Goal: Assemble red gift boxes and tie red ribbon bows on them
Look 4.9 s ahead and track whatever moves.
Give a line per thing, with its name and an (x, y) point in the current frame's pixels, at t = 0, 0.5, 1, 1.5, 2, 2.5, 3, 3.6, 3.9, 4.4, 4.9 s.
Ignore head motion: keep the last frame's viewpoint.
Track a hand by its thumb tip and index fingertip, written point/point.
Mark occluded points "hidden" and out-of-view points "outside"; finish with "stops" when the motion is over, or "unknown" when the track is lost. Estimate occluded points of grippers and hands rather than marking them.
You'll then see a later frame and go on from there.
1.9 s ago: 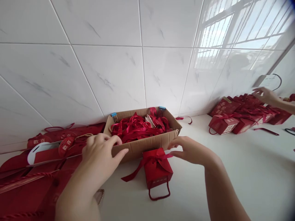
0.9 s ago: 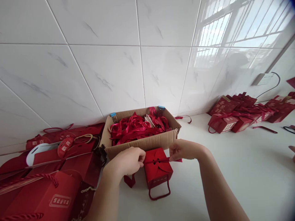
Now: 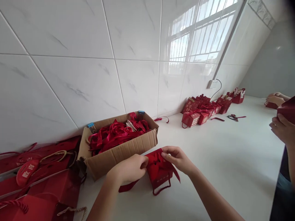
small red gift box with round gold emblem: (159, 169) (165, 174) (172, 190) (171, 190) (171, 206) (170, 197) (169, 197) (165, 194) (165, 195) (170, 204) (167, 204)
red satin ribbon: (156, 161) (166, 157) (170, 164) (166, 170) (168, 174) (165, 172) (162, 173) (165, 167) (164, 167) (167, 180) (162, 182)
left hand: (146, 168)/(142, 172) (163, 155)/(165, 160) (168, 167)/(168, 166) (161, 169)/(155, 179) (175, 176)/(176, 172) (164, 175)/(161, 178) (161, 176)/(163, 177) (161, 166)/(162, 165) (165, 173)/(166, 176) (170, 184)/(169, 187) (159, 179)/(162, 184)
right hand: (162, 154)/(157, 157) (170, 162)/(166, 159) (170, 166)/(167, 169) (172, 168)/(170, 171) (167, 183)/(166, 189) (168, 172)/(172, 174) (168, 175)/(163, 173) (169, 171)/(162, 175) (169, 170)/(163, 175) (169, 176)/(168, 178) (176, 180)/(162, 183)

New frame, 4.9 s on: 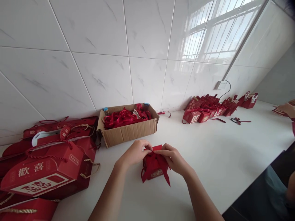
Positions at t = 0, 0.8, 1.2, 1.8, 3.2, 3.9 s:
red satin ribbon: (153, 152) (155, 154) (154, 153) (155, 153) (159, 155) (159, 155)
left hand: (152, 150)/(153, 153) (155, 148)/(157, 150) (150, 149)/(153, 144) (151, 149)/(154, 151) (159, 156)/(157, 158) (159, 156)/(157, 158)
right hand: (164, 153)/(153, 153) (164, 153)/(155, 158) (163, 154)/(155, 157) (163, 153)/(154, 158) (167, 149)/(175, 152) (168, 150)/(172, 150)

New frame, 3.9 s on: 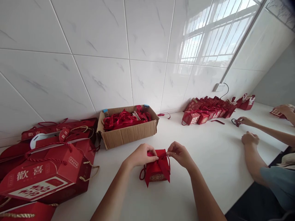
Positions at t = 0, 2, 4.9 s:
small red gift box with round gold emblem: (157, 167) (197, 124) (197, 124)
red satin ribbon: (159, 157) (200, 120) (200, 120)
small red gift box with rounded lettered flaps: hidden (103, 150) (144, 162)
left hand: (160, 158)/(157, 160) (107, 153)/(92, 125) unknown
right hand: (168, 151)/(172, 152) (177, 148)/(182, 141) (172, 123)/(170, 120)

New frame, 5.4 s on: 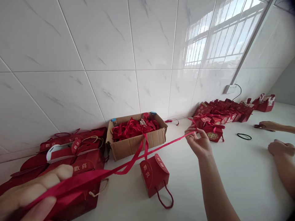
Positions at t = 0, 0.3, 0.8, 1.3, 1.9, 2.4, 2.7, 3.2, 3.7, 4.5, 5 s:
small red gift box with rounded lettered flaps: (154, 175) (154, 175) (154, 175) (154, 175) (157, 176) (156, 176) (156, 175) (157, 174) (157, 167) stops
red satin ribbon: (138, 158) (144, 161) (210, 164) (200, 172) (160, 159) (161, 161) (174, 166) (168, 157) (177, 163) (173, 173) (173, 173)
right hand: (195, 130)/(194, 124) (206, 128)/(207, 125) (230, 130)/(230, 130) (173, 146)/(177, 151) (164, 157)/(169, 161) (164, 158)/(169, 162) (161, 153)/(158, 149) (182, 137)/(180, 141) (177, 138)/(178, 144) (156, 154)/(160, 159) (155, 153)/(156, 158)

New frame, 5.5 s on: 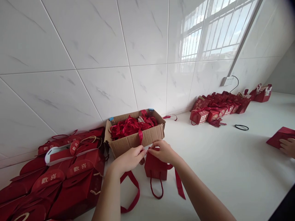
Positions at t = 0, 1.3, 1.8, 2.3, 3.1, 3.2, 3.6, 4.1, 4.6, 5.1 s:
small red gift box with rounded lettered flaps: (156, 165) (157, 163) (156, 164) (155, 163) (156, 166) (156, 166) (155, 166) (157, 177) (159, 180) (159, 181)
red satin ribbon: (170, 166) (158, 153) (159, 153) (157, 153) (163, 153) (163, 152) (164, 147) (164, 150) (168, 153) (167, 154)
left hand: (148, 150)/(145, 158) (149, 149)/(144, 155) (153, 152)/(144, 156) (147, 150)/(135, 156) (127, 135)/(133, 138) (129, 135)/(134, 138) (123, 130)/(134, 134) (139, 144)/(138, 133) (143, 148)/(141, 137) (141, 147)/(139, 137)
right hand: (149, 149)/(150, 153) (165, 151)/(175, 155) (167, 155)/(174, 157) (167, 152)/(177, 158) (182, 128)/(175, 138) (184, 126)/(175, 137) (195, 122)/(168, 132) (172, 143)/(165, 138) (176, 145)/(170, 137) (176, 145)/(169, 139)

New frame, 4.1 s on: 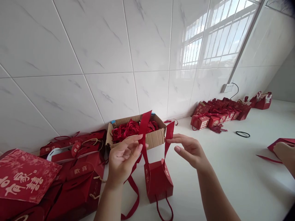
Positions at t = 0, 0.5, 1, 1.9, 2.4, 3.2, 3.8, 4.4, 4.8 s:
red satin ribbon: (165, 153) (169, 157) (169, 157) (170, 159) (170, 158) (158, 146) (156, 149) (157, 152) (160, 173)
left hand: (141, 147)/(141, 137) (145, 151)/(144, 140) (143, 150)/(142, 140) (141, 149)/(141, 143) (140, 149)/(140, 143) (156, 147)/(148, 134) (151, 148)/(152, 137) (140, 145)/(140, 140) (113, 171)/(118, 166)
right hand: (174, 147)/(167, 142) (178, 149)/(172, 141) (177, 149)/(171, 143) (178, 147)/(173, 145) (178, 145)/(174, 142) (159, 153)/(154, 149) (169, 151)/(158, 155) (179, 149)/(176, 159) (209, 169)/(212, 178)

